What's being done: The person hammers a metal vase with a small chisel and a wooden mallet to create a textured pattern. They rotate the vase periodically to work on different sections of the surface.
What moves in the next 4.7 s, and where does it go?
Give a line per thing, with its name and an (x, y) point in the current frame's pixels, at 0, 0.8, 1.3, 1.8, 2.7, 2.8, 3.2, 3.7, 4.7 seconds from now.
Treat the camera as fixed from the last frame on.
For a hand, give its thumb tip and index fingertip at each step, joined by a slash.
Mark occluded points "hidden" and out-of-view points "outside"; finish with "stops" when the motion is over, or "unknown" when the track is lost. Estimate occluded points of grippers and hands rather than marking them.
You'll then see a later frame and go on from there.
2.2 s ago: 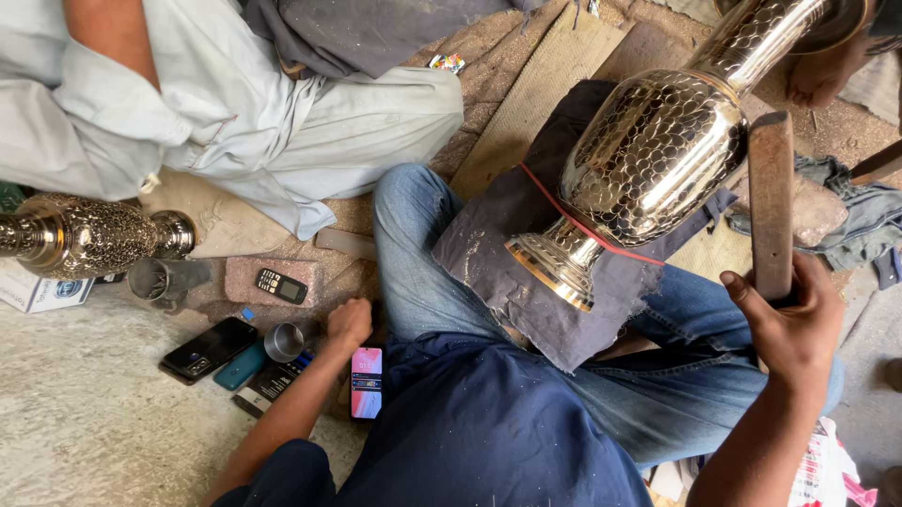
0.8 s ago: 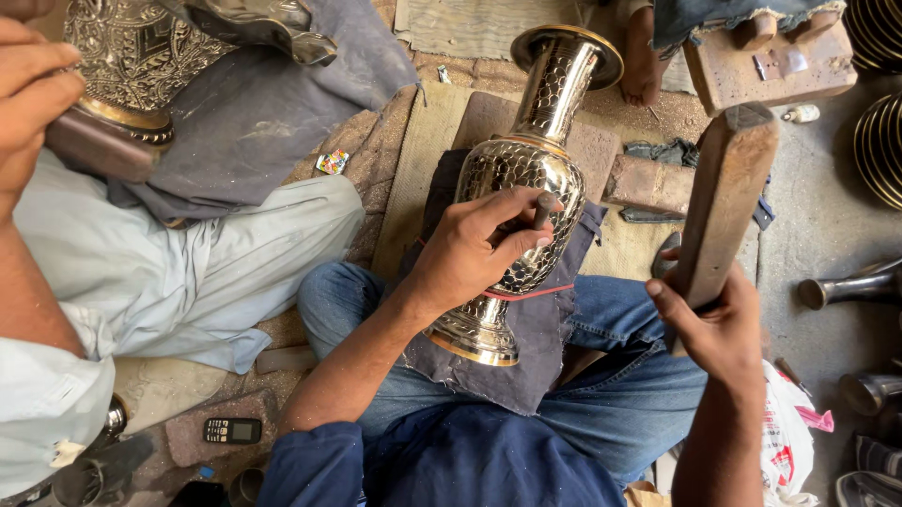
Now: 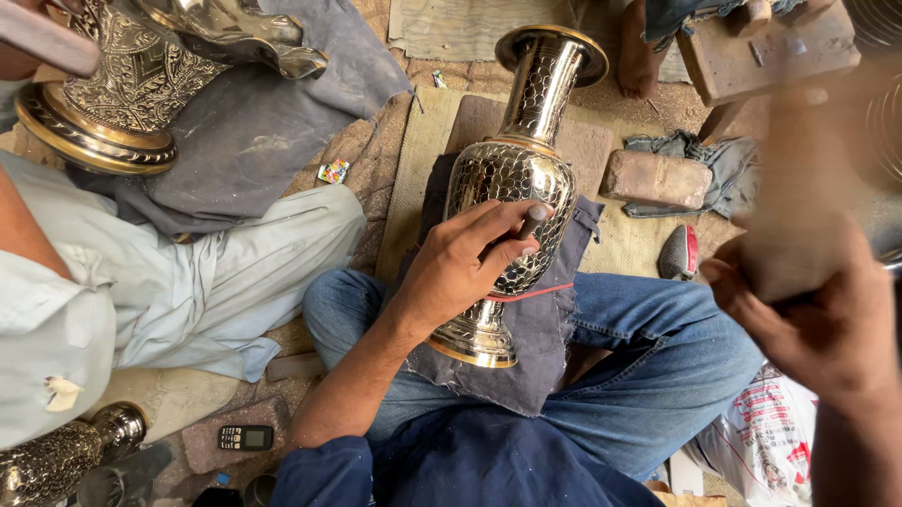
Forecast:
wooden mallet stick: (796, 190) (838, 189) (820, 160) (830, 171) (680, 185) (687, 182) (655, 222) (713, 172) (653, 228)
right hand: (709, 269)/(743, 210) (711, 258)/(743, 214) (711, 259)/(742, 205) (730, 256)/(757, 203) (698, 273)/(723, 208) (705, 244)/(742, 180) (712, 264)/(712, 209) (680, 236)/(729, 194) (695, 266)/(704, 228)

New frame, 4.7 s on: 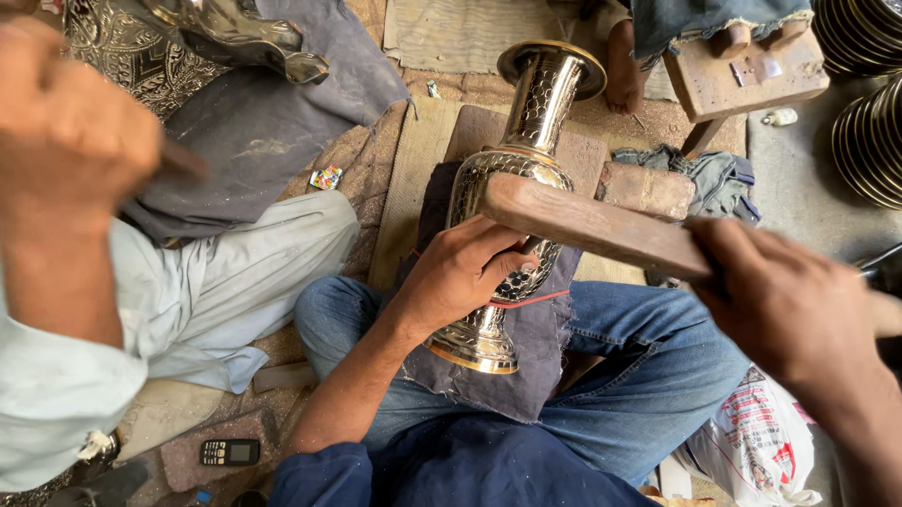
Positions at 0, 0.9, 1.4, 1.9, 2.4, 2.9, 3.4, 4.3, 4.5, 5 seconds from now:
wooden mallet stick: (648, 242) (825, 256) (796, 266) (690, 285) (715, 296) (686, 294) (722, 174) (686, 182) (669, 206) (699, 199)
small metal chisel: (530, 245) (538, 240) (545, 247) (542, 253) (554, 257) (555, 264) (537, 216) (553, 211) (554, 212) (562, 211)
left hand: (533, 260)/(541, 222) (532, 266)/(550, 226) (538, 270)/(551, 235) (540, 271)/(557, 231) (539, 274)/(570, 233) (546, 273)/(561, 248) (543, 236)/(548, 205) (551, 235)/(552, 200) (556, 234)/(555, 202) (556, 235)/(565, 193)
right hand: (686, 280)/(697, 243) (708, 296)/(726, 271) (719, 318)/(758, 310) (732, 322)/(757, 307) (721, 335)/(758, 293) (742, 332)/(763, 320) (711, 303)/(753, 238) (684, 269)/(727, 222) (718, 266)/(742, 219) (723, 272)/(763, 220)

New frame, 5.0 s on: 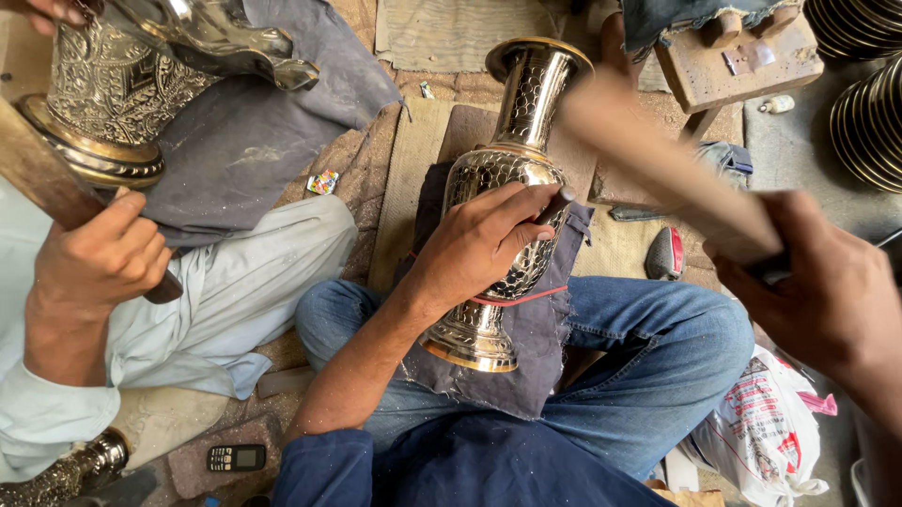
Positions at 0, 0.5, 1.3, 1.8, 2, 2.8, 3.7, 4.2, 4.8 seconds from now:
wooden mallet stick: (691, 190) (752, 165) (643, 217) (709, 199) (862, 176) (782, 127) (670, 166) (779, 153) (632, 215)
small metal chisel: (554, 207) (556, 208) (557, 215) (539, 222) (538, 216) (544, 214) (548, 217) (555, 220) (552, 228)
right hand: (718, 262)/(755, 208) (692, 232)/(737, 192) (703, 290)/(721, 245) (739, 282)/(778, 234) (745, 239)/(776, 198) (713, 217)/(762, 175) (671, 248)/(703, 209) (682, 239)/(687, 218) (675, 255)/(690, 230)

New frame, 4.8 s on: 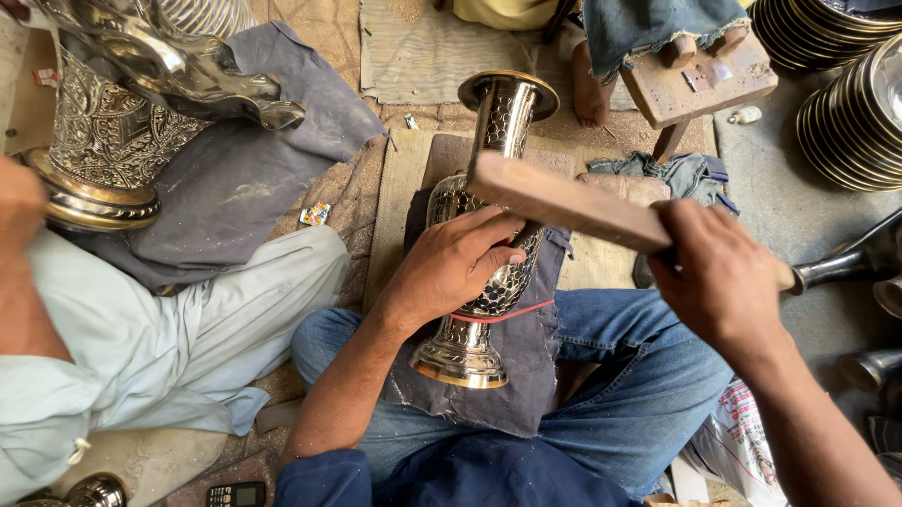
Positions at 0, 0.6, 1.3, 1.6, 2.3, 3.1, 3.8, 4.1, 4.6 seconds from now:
wooden mallet stick: (606, 215) (637, 257) (715, 287) (633, 191) (585, 209) (570, 204) (646, 109) (580, 183) (727, 119)
small metal chisel: (526, 234) (529, 238) (472, 230) (478, 225) (476, 233) (472, 234) (481, 226) stops
left hand: (522, 253)/(529, 212) (525, 258)/(539, 220) (485, 253)/(479, 216) (493, 254)/(483, 217) (490, 254)/(480, 219) (488, 254)/(482, 213) (488, 257)/(484, 217) stops
right hand: (651, 250)/(661, 225) (682, 308)/(702, 272) (579, 318)/(592, 285) (678, 258)/(694, 201) (656, 244)/(660, 200) (640, 247)/(654, 206) (602, 241)/(618, 191) (622, 244)/(646, 196) (621, 251)/(650, 207)

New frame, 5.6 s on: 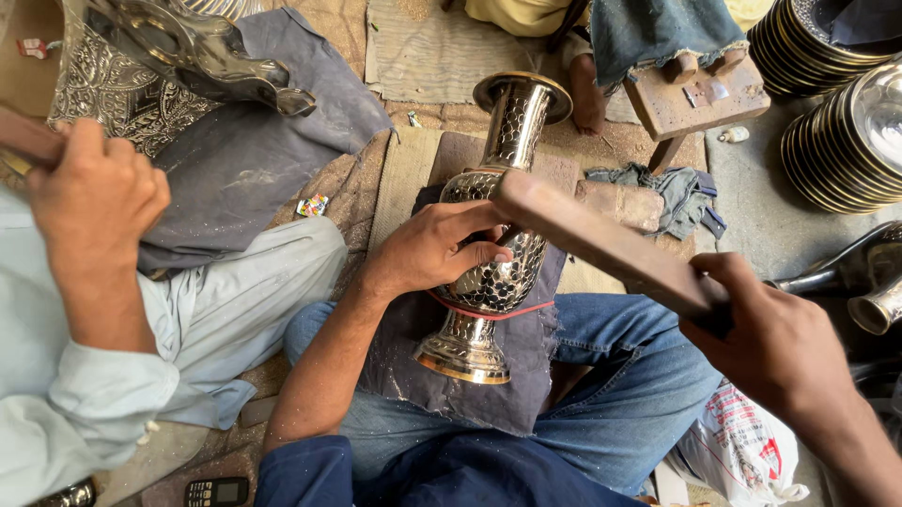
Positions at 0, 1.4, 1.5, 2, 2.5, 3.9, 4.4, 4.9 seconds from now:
wooden mallet stick: (620, 253) (693, 259) (658, 273) (662, 266) (664, 226) (625, 141) (620, 129) (571, 155)
small metal chisel: (507, 234) (526, 241) (524, 245) (463, 199) (499, 224) (489, 211) stops
left hand: (508, 260)/(513, 222) (512, 263)/(532, 228) (512, 261)/(533, 227) (490, 231)/(497, 205) (495, 251)/(508, 217) (490, 244)/(501, 198) (488, 238)/(498, 209) (488, 242)/(498, 215)
right hand: (678, 321)/(697, 273) (680, 336)/(719, 295) (686, 345)/(720, 304) (686, 336)/(712, 292) (702, 286)/(726, 244) (650, 234)/(668, 197) (653, 230)/(680, 196) (626, 225)/(638, 184)

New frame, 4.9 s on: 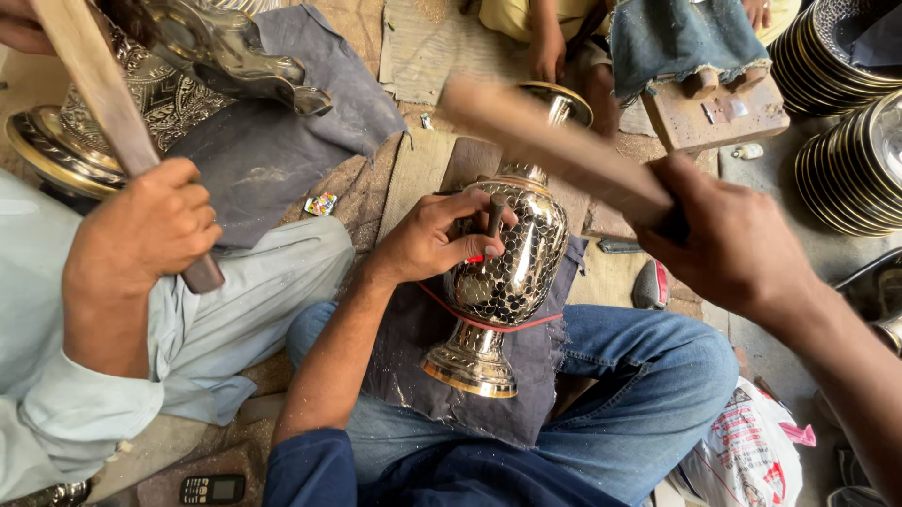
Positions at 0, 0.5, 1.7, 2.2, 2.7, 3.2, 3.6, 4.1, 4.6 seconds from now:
wooden mallet stick: (585, 162) (622, 214) (694, 188) (672, 122) (626, 243) (599, 252) (597, 214) (644, 269) (670, 286)
small metal chisel: (495, 217) (496, 225) (480, 243) (473, 253) (481, 253) (482, 258) (486, 249) (495, 258) (501, 259)
left hand: (500, 248)/(511, 221) (501, 252)/(515, 211) (505, 266)/(495, 251) (498, 264)/(485, 236) (502, 267)/(494, 242) (504, 268)/(498, 242) (506, 271)/(500, 251) (512, 274)/(504, 253) (515, 273)/(511, 242)
right hand: (639, 235)/(653, 194) (665, 241)/(676, 224) (717, 284)/(758, 246) (663, 243)/(694, 183) (710, 271)/(720, 238) (692, 278)/(707, 230) (672, 295)/(693, 255) (718, 321)/(734, 287) (742, 339)/(747, 296)

